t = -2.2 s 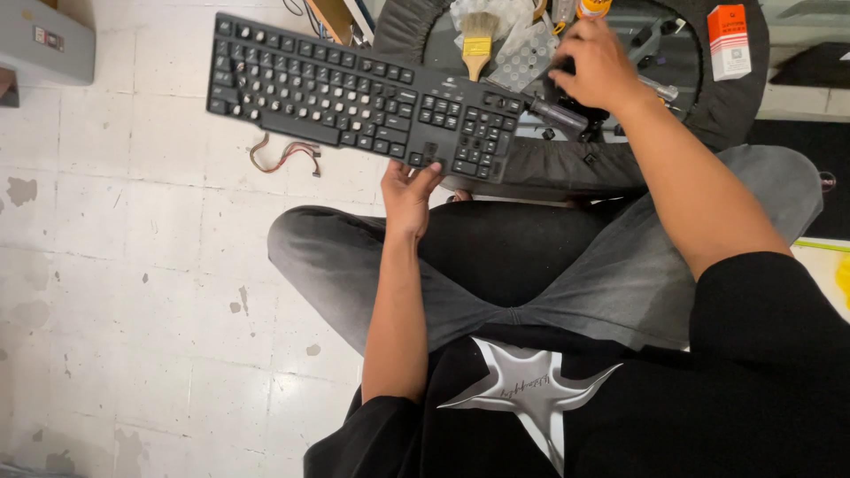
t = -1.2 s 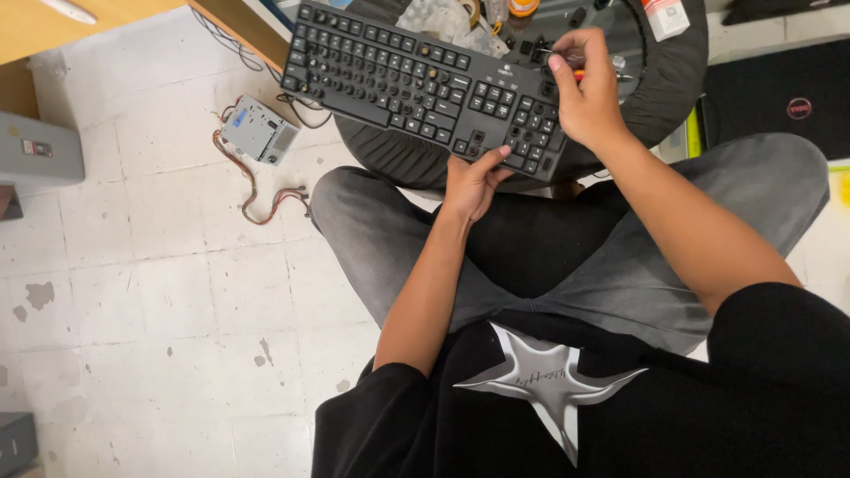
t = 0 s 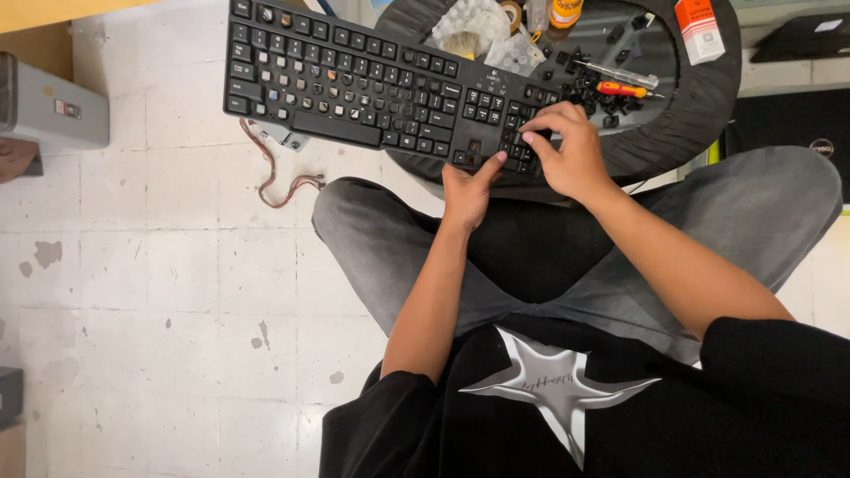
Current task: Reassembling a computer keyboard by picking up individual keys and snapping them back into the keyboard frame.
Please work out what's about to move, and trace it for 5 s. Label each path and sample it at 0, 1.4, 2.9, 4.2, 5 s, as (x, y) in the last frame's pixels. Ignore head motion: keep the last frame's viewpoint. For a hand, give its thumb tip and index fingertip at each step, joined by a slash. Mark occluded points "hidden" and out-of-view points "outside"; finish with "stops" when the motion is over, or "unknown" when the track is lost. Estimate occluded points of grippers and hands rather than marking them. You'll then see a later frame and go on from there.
black computer keyboard: (396, 92) (377, 105) (413, 82) (363, 87) (352, 106)
black keycap: (522, 133) (503, 134) (542, 126) hidden hidden
left hand: (511, 151)/(494, 135) (482, 160)/(464, 147) (523, 156)/(511, 139) (479, 146)/(470, 147) (462, 170)/(458, 166)
right hand: (527, 134)/(525, 131) (503, 141)/(498, 129) (542, 130)/(541, 117) (639, 68)/(642, 62) (618, 47)/(615, 38)

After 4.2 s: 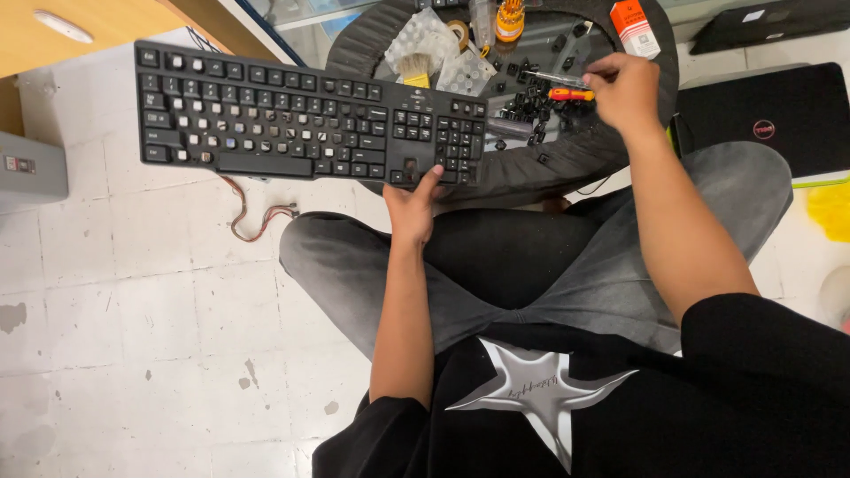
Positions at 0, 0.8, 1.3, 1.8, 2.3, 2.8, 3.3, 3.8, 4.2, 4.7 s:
black computer keyboard: (319, 121) (309, 140) (306, 152) (312, 140) (326, 121) (329, 124) stops
left hand: (440, 166)/(432, 167) (427, 191)/(423, 186) (423, 197)/(418, 191) (425, 185)/(415, 188) (436, 169)/(426, 160) (436, 171)/(422, 170) (439, 170)/(428, 165) (437, 169)/(408, 190) (435, 170)/(405, 195) (436, 171)/(427, 175)
right hand: (584, 75)/(586, 69) (564, 56)/(560, 48) (534, 59)/(533, 45) (577, 105)/(573, 98) (544, 114)/(529, 100) (539, 99)/(528, 91) (566, 73)/(550, 62) (563, 81)/(550, 64) (557, 93)/(553, 77) (512, 115)/(508, 101)

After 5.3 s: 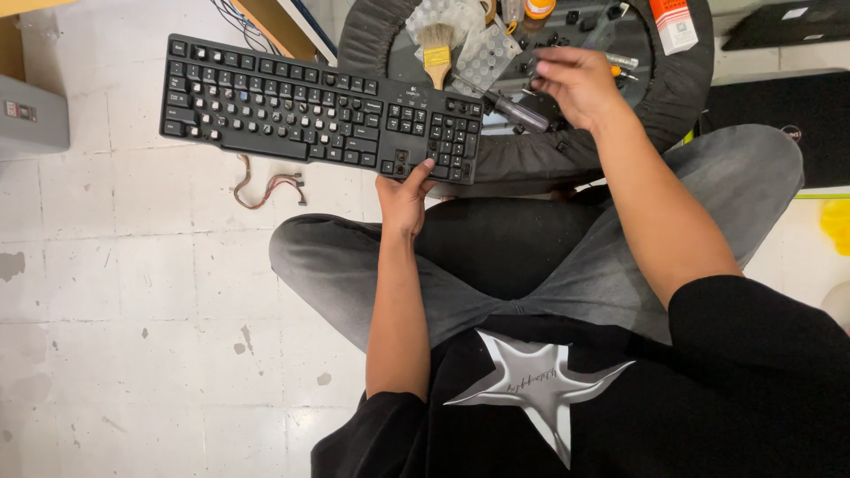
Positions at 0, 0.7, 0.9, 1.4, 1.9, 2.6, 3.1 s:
black computer keyboard: (325, 114) (322, 115) (327, 111) (337, 107) (371, 87) (405, 67) (413, 74)
black keycap: (538, 66) (568, 38) (572, 38) hidden hidden hidden hidden
black keycap: hidden hidden hidden hidden (578, 74) (590, 83) (559, 75)
left hand: (430, 161)/(393, 183) (426, 162)/(398, 175) (432, 160)/(416, 169) (436, 161)/(395, 185) (464, 152)/(449, 156) (488, 144)/(439, 146) (494, 160)/(485, 159)
right hand: (537, 67)/(535, 54) (574, 37)/(574, 22) (577, 40)/(577, 23) (561, 74)/(556, 68) (581, 66)/(578, 77) (589, 92)/(587, 63) (561, 85)/(571, 70)

